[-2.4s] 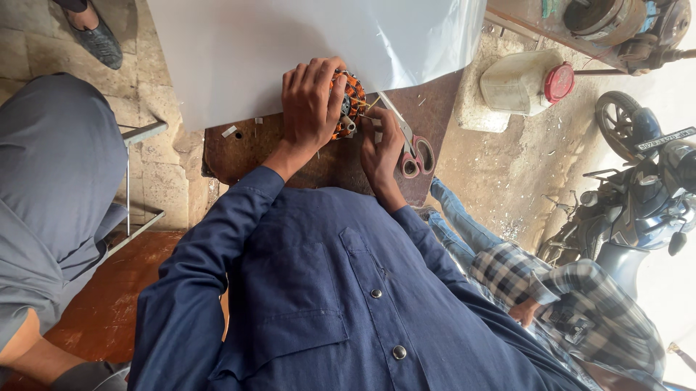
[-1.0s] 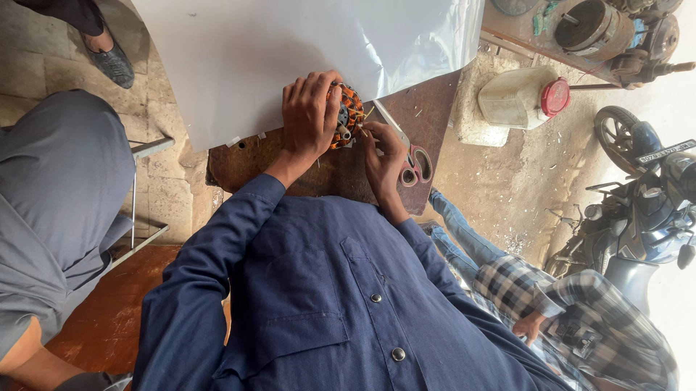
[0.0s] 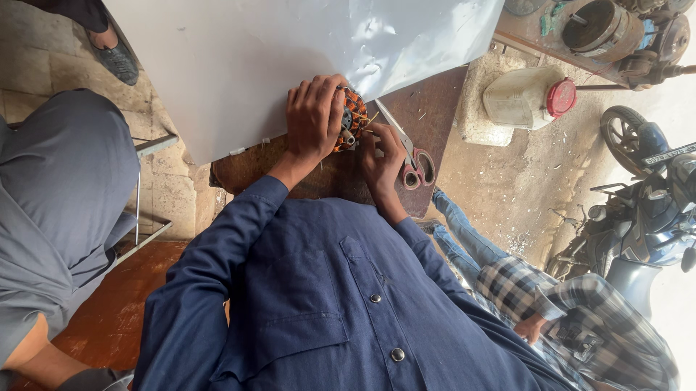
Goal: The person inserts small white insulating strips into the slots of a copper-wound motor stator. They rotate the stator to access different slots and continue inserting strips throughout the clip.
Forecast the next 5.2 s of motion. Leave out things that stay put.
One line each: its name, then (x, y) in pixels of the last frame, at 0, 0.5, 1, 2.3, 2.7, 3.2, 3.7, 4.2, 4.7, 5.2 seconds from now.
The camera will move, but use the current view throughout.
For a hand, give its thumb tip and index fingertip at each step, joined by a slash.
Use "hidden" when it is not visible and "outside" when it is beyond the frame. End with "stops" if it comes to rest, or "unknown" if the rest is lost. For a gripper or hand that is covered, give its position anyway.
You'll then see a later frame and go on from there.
left hand: (339, 92)/(342, 84) (337, 95)/(340, 87) (339, 93)/(341, 86) (331, 93)/(334, 90) (326, 90)/(328, 87) (326, 87)/(327, 85) (330, 87)/(331, 84) stops

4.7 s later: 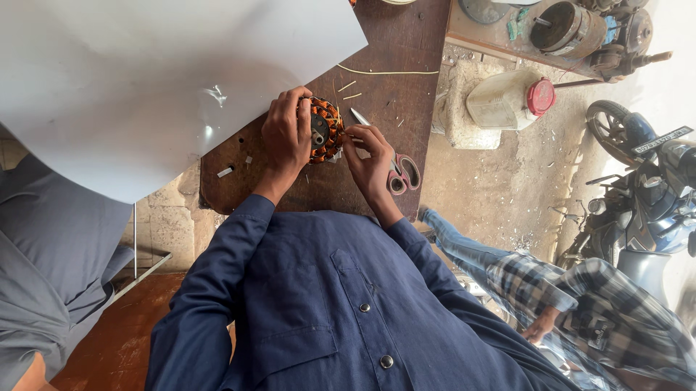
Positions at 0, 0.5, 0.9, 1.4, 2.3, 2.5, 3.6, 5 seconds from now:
red-handled scissors: (389, 152) (389, 152) (389, 152) (389, 152) (389, 152) (389, 152) (389, 152) (385, 183)
left hand: (304, 98)/(307, 95) (303, 97)/(307, 93) (302, 98)/(307, 93) (304, 100)/(308, 95) (311, 103)/(315, 95) (309, 104)/(312, 96) (292, 114)/(300, 102) (327, 133)/(323, 133)
right hand: (345, 138)/(346, 129) (350, 135)/(349, 131) (348, 137)/(348, 132) (344, 139)/(345, 133) (347, 141)/(348, 134) (345, 144)/(349, 131) (336, 153)/(344, 135) (372, 163)/(368, 158)

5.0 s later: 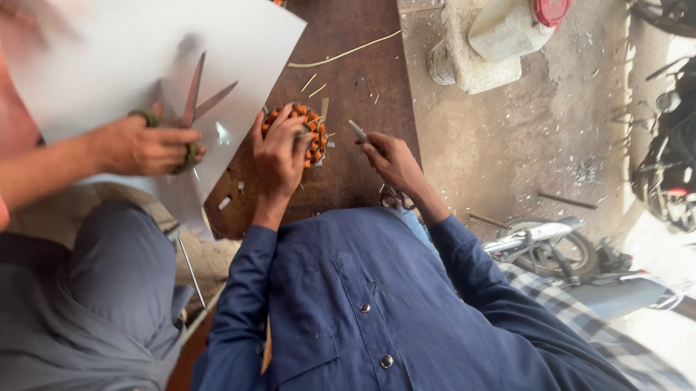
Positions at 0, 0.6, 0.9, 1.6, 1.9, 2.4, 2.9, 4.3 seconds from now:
copper-wound motor stator: (296, 136) (288, 159) (296, 166) (295, 169) (296, 167) stops
red-handled scissors: (383, 161) (377, 179) (376, 186) (374, 190) (375, 188) (374, 188) (371, 188) (383, 145)
left hand: (308, 131)/(306, 131) (250, 144)/(274, 140) (254, 143)/(281, 140) (258, 153)/(284, 144) (257, 151)/(281, 148) (262, 151)/(289, 148) (259, 150)/(289, 145) (291, 156)/(296, 161)
right hand: (363, 144)/(359, 141) (334, 177)/(325, 144) (331, 183)/(318, 152) (344, 188)/(317, 156) (345, 187)/(317, 154) (348, 188)/(319, 155) (347, 189)/(316, 156) (358, 136)/(354, 126)

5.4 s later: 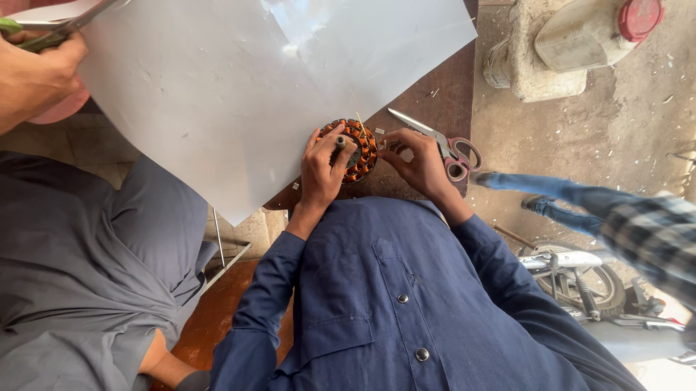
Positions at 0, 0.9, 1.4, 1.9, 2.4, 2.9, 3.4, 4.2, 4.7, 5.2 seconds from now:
copper-wound motor stator: (348, 150) (362, 146) (362, 141) (357, 142) (362, 159) (362, 158) stops
left hand: (354, 145)/(350, 147) (382, 146)/(377, 144) (388, 138)/(380, 133) (384, 140)/(379, 127) (386, 143)/(378, 141) (387, 146)/(378, 145) (391, 144)/(382, 143) (388, 146)/(381, 144) stops
right hand: (379, 156)/(382, 139) (389, 150)/(389, 143) (385, 145)/(387, 136) (391, 143)/(388, 129) (393, 148)/(395, 128) (393, 146)/(398, 131) (392, 151)/(402, 139) (390, 153)/(408, 138) (387, 147)/(407, 137) (385, 150)/(404, 132)

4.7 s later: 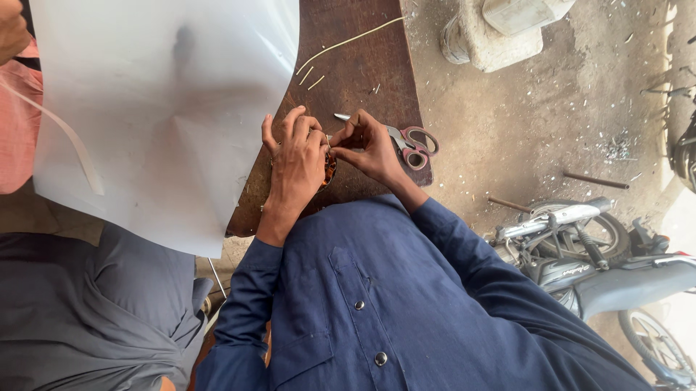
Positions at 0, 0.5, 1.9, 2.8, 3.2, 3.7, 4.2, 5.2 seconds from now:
copper-wound motor stator: (312, 162) (312, 161) (302, 166) (296, 165) (300, 162) (301, 159) stops
left hand: (328, 146)/(323, 143) (330, 149)/(325, 145) (332, 124)/(330, 124) (331, 133)/(334, 125) (282, 158)/(286, 144) (287, 154)/(270, 125) (278, 154)/(280, 129) (279, 155)/(281, 127)
right hand: (333, 150)/(350, 135) (331, 153)/(345, 132) (336, 150)/(335, 146) (336, 160)/(335, 152) (337, 158)/(336, 155) (340, 156)/(341, 151) (341, 155)/(356, 153) (337, 153)/(339, 142)

